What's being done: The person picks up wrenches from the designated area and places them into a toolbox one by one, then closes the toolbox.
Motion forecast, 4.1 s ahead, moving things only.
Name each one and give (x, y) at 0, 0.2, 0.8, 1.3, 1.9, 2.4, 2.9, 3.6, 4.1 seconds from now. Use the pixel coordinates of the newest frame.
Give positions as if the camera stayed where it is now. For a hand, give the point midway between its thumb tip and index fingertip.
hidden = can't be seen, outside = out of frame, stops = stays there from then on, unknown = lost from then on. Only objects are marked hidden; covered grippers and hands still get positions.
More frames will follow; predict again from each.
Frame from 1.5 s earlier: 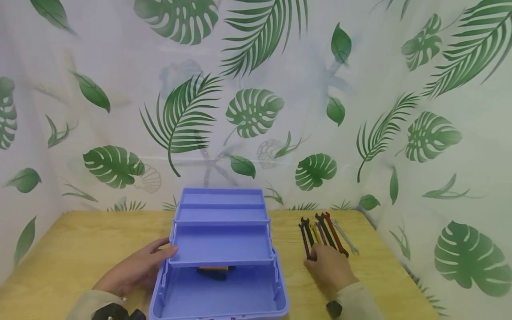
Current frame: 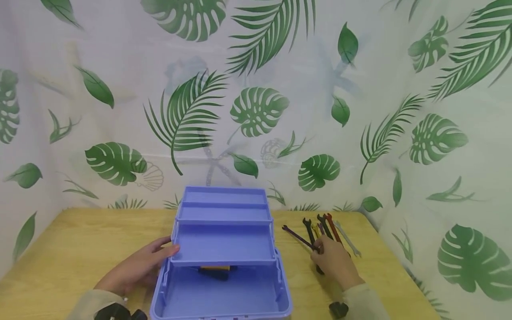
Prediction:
purple wrench: (301, 239) (302, 239) (303, 236) (303, 236) (302, 228) (301, 215) (282, 222) (244, 252) (234, 255)
right hand: (317, 243) (315, 243) (313, 238) (315, 237) (316, 227) (315, 219) (300, 223) (268, 244) (259, 245)

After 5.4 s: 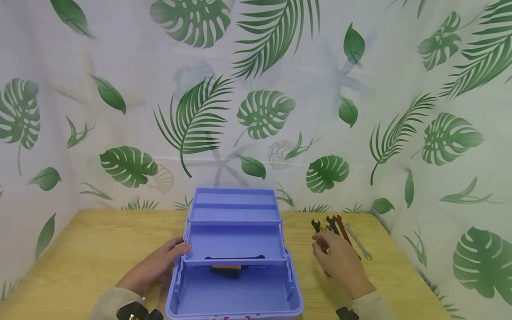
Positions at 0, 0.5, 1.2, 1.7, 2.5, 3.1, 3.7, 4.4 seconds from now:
large black wrench: (322, 246) (322, 246) (323, 245) (321, 245) (312, 236) (315, 240) (317, 237) (321, 233)
right hand: (315, 235) (328, 261) (331, 263) (326, 261) (327, 243) (330, 249) (330, 240) (329, 233)

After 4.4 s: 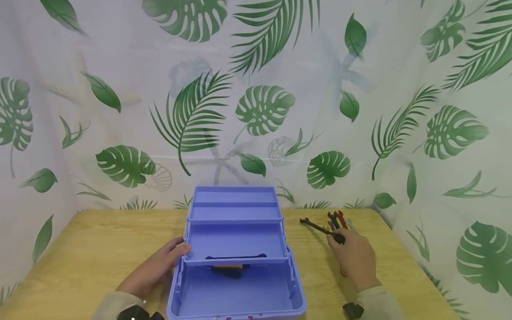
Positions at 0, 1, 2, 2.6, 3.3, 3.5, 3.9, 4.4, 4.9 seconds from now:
large black wrench: (322, 230) (321, 234) (322, 232) (321, 220) (313, 212) (311, 213) (301, 217) (286, 232) (279, 240)
right hand: (331, 229) (335, 238) (334, 234) (333, 223) (327, 218) (326, 218) (319, 221) (307, 232) (302, 236)

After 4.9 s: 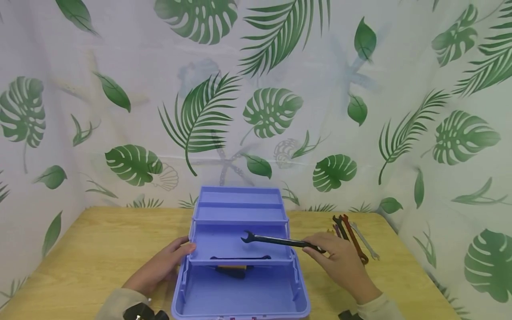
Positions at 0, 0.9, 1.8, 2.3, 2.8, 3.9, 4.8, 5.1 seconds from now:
large black wrench: (283, 242) (272, 248) (248, 245) (242, 248) stops
gold wrench: (330, 231) (330, 231) (330, 231) (330, 231) (330, 231) (330, 231) (330, 231) (363, 262)
right hand: (307, 239) (297, 243) (275, 239) (271, 241) (268, 235) (354, 269) (347, 266) (348, 267)

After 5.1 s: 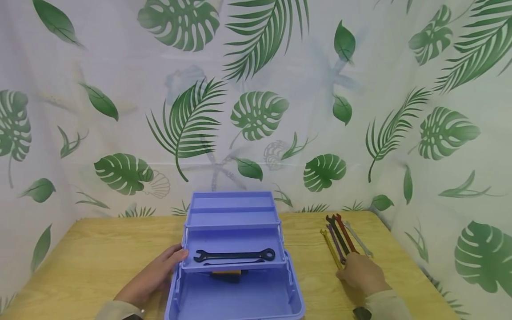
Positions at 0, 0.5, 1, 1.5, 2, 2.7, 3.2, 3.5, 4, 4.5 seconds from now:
gold wrench: (331, 250) (330, 251) (328, 244) (330, 238) (327, 238) (325, 239) (319, 239) (316, 239) (315, 236) (316, 228)
right hand: (342, 266) (342, 265) (342, 253) (339, 236) (338, 239) (334, 242) (330, 241) (327, 239) (327, 236) (328, 229)

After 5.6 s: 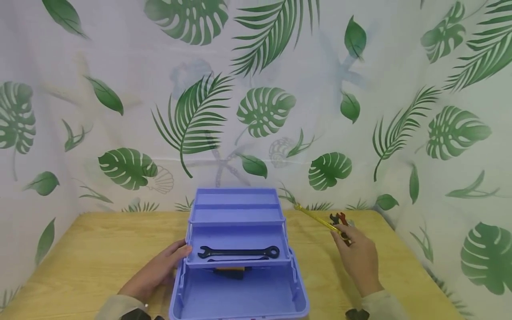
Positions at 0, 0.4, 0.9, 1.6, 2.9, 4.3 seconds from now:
gold wrench: (323, 222) (320, 221) (319, 217) (302, 223) (243, 243) (239, 247)
right hand: (335, 223) (333, 223) (331, 222) (318, 224) (268, 233) (344, 238)

